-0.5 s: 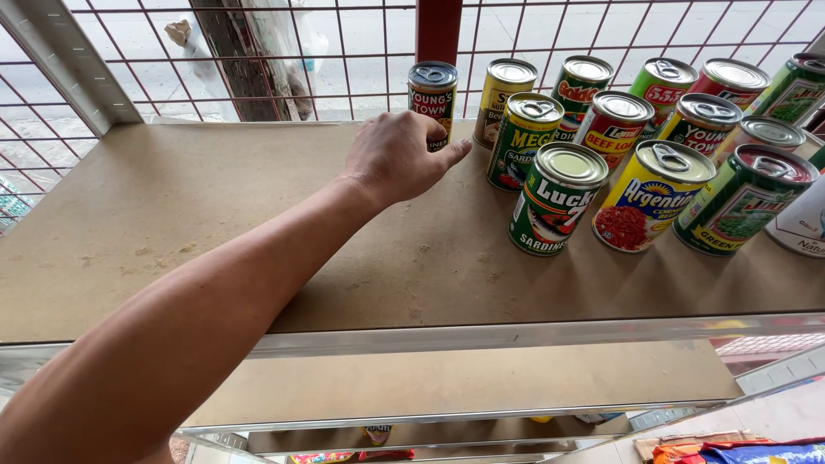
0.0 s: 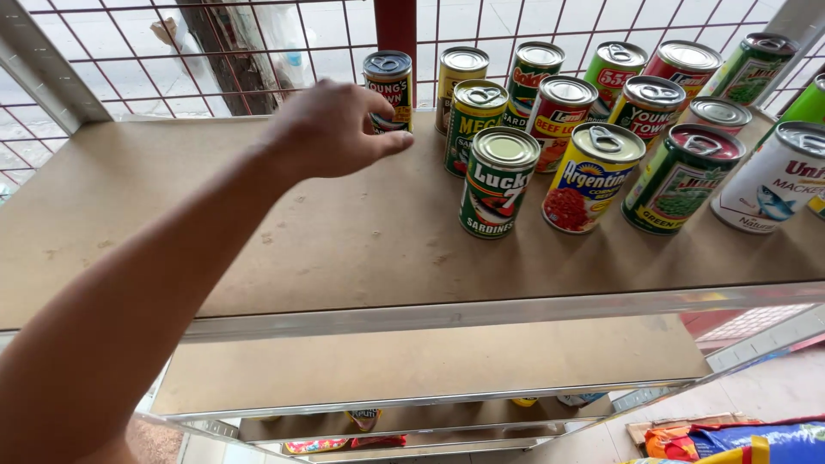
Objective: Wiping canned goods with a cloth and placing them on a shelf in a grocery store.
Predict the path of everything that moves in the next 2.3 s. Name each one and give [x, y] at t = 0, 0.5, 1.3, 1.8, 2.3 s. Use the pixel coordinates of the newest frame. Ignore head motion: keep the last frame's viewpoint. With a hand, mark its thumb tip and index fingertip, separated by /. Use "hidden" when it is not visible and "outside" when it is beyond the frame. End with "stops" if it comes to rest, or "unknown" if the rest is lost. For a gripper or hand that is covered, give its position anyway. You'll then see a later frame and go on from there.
gray wiping cloth: hidden outside [596, 440] outside outside
left hand: [407, 139]/[388, 118] outside/[253, 462] outside outside outside

